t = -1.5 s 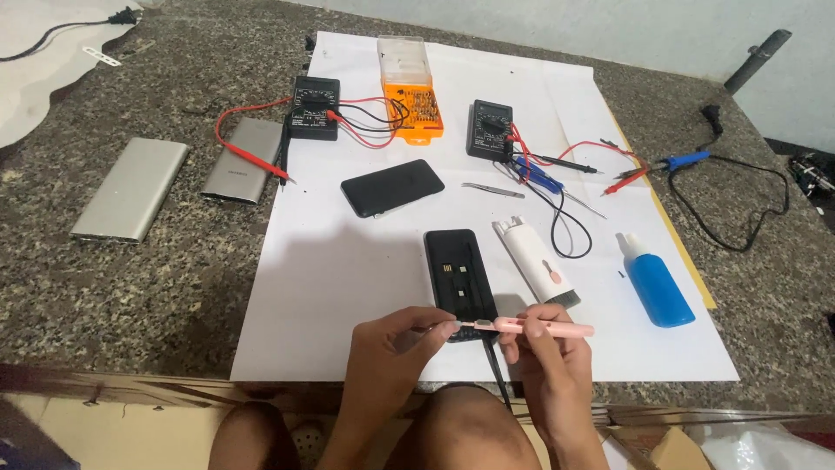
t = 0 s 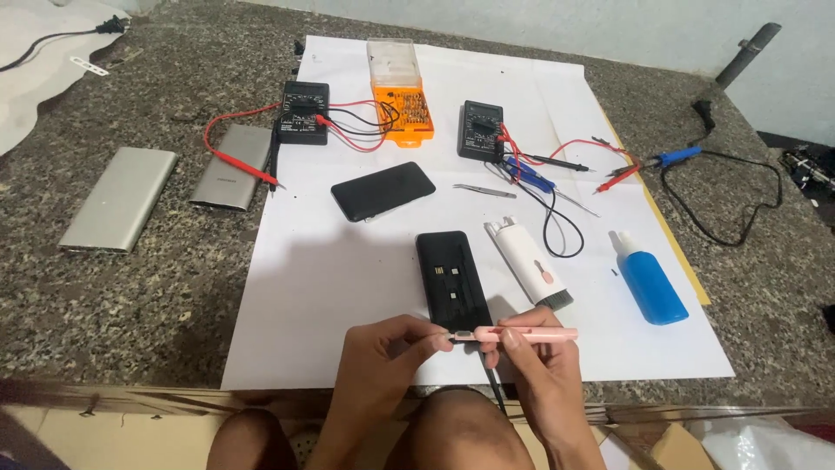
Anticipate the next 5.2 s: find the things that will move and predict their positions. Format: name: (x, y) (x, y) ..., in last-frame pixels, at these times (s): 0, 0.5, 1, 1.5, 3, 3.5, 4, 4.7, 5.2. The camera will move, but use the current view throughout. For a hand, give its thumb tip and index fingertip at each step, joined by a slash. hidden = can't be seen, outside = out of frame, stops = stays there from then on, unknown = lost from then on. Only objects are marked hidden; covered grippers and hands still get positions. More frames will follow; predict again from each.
pink cleaning pen: (519, 334) (518, 335) (517, 337) (510, 334) (497, 342) (498, 343) (498, 342) (493, 332) (490, 331)
left hand: (447, 341)/(449, 342) (446, 343)/(448, 346) (446, 342)/(448, 345) (451, 331)/(438, 304) (472, 347)/(453, 311) stops
right hand: (504, 333)/(500, 330) (502, 336)/(498, 331) (498, 337)/(494, 335) (499, 344)/(486, 321) (498, 350)/(490, 352) (502, 358)/(491, 345) (501, 359)/(492, 352) (496, 346)/(490, 349) (498, 355)/(492, 357)

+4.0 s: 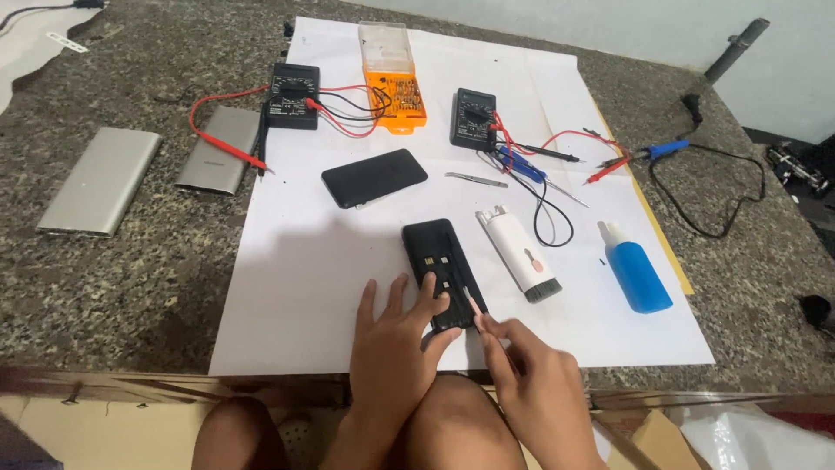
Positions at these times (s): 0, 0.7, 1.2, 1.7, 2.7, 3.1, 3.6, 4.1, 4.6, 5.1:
pink cleaning pen: (484, 328) (479, 318) (475, 318) (470, 311) (460, 281) (455, 262) (455, 255) (453, 254) (543, 275) (596, 267)
left hand: (457, 334)/(445, 302) (456, 337)/(445, 303) (457, 336)/(442, 300) (455, 334)/(443, 306) (453, 338)/(444, 306) (455, 335)/(443, 301) (455, 336)/(444, 303) (457, 338)/(444, 306) (437, 326)/(442, 290) (419, 295)/(418, 270)
right hand: (487, 343)/(478, 337) (482, 330)/(476, 334) (484, 339)/(478, 342) (479, 329)/(474, 337) (470, 298)/(468, 310) (467, 275)/(463, 290) (461, 262)/(462, 278) (461, 261)/(461, 272) (543, 290)/(540, 282) (573, 279)/(588, 266)

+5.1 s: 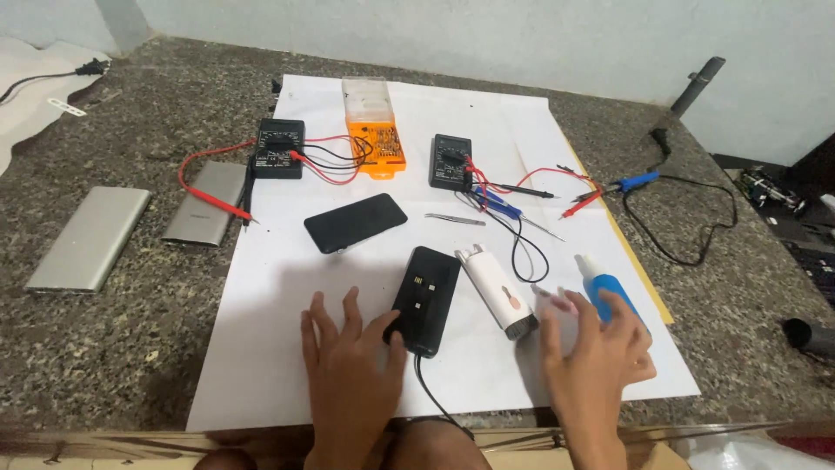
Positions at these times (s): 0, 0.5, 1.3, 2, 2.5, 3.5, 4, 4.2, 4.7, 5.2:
pink cleaning pen: (564, 304) (558, 315) (546, 339) stops
black power bank with built-in cables: (423, 300) (427, 306) (422, 319) (421, 319) (417, 328) (421, 322) (429, 317) (426, 320) stops
white multi-function cleaning brush: (496, 291) (507, 254) (455, 299) (454, 287) (431, 295) (446, 298) (522, 265) (486, 269) (413, 307) (451, 269)
left hand: (396, 339)/(395, 313) (428, 352)/(403, 280) (423, 363)/(399, 290) (418, 364)/(398, 291) (429, 365)/(400, 292) (433, 369)/(399, 288) (426, 364)/(399, 289) stops
right hand: (546, 316)/(561, 301) (505, 288)/(528, 255) (438, 322)/(456, 294) (439, 314)/(462, 293) (419, 327)/(438, 301) (428, 327)/(447, 305) (494, 281)/(511, 295) (461, 292)/(478, 291) (410, 337)/(428, 301) (428, 314)/(452, 280)

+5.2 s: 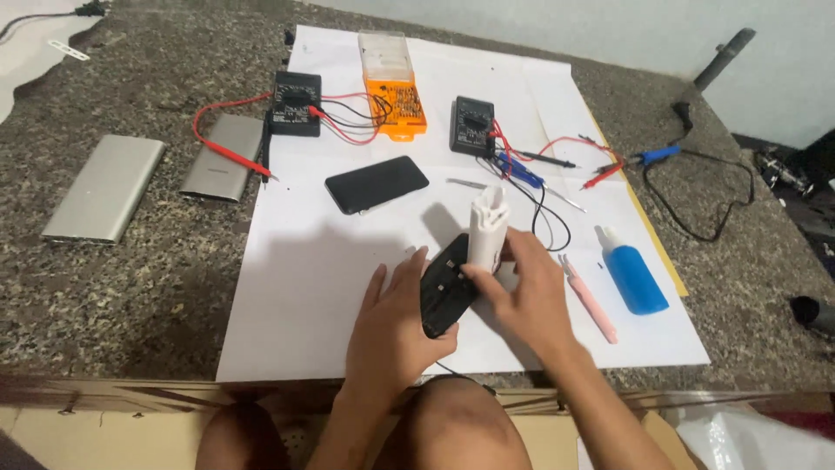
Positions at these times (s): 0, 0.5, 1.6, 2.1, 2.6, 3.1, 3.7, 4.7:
white multi-function cleaning brush: (487, 231) (454, 273) (454, 279) (566, 233) (491, 236) (448, 289) (517, 296) (506, 290)
right hand: (460, 276)/(483, 244) (443, 306)/(462, 277) (445, 309)/(457, 272) (525, 253)/(543, 246) (462, 280)/(485, 246) (436, 319)/(458, 293) (469, 308)/(495, 277) (461, 306)/(482, 280)

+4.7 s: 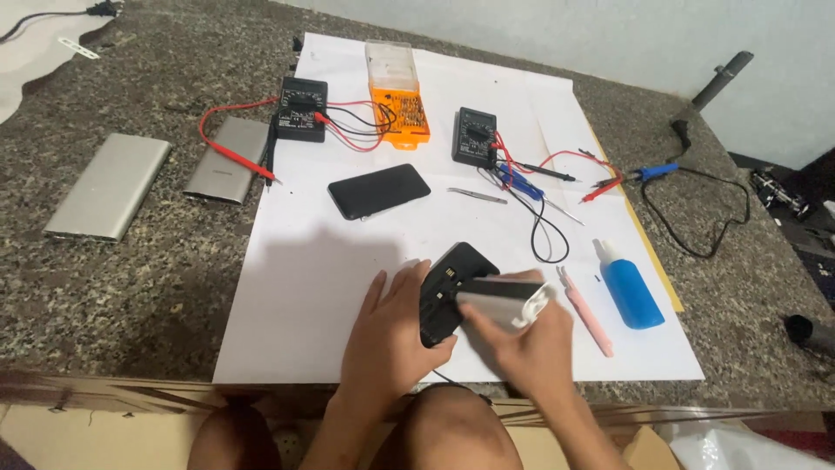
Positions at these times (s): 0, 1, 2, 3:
pink cleaning pen: (587, 315) (587, 315) (586, 416) (638, 437)
black power bank with built-in cables: (451, 291) (433, 268) (437, 275) (437, 275)
white multi-function cleaning brush: (504, 300) (552, 329) (564, 329) (564, 329)
left hand: (447, 339)/(427, 267) (443, 308)/(406, 261) (553, 413)/(563, 417) (562, 432)/(554, 454)
right hand: (459, 315)/(480, 290) (543, 347)/(567, 321) (508, 438)/(500, 430) (566, 433)/(544, 431)

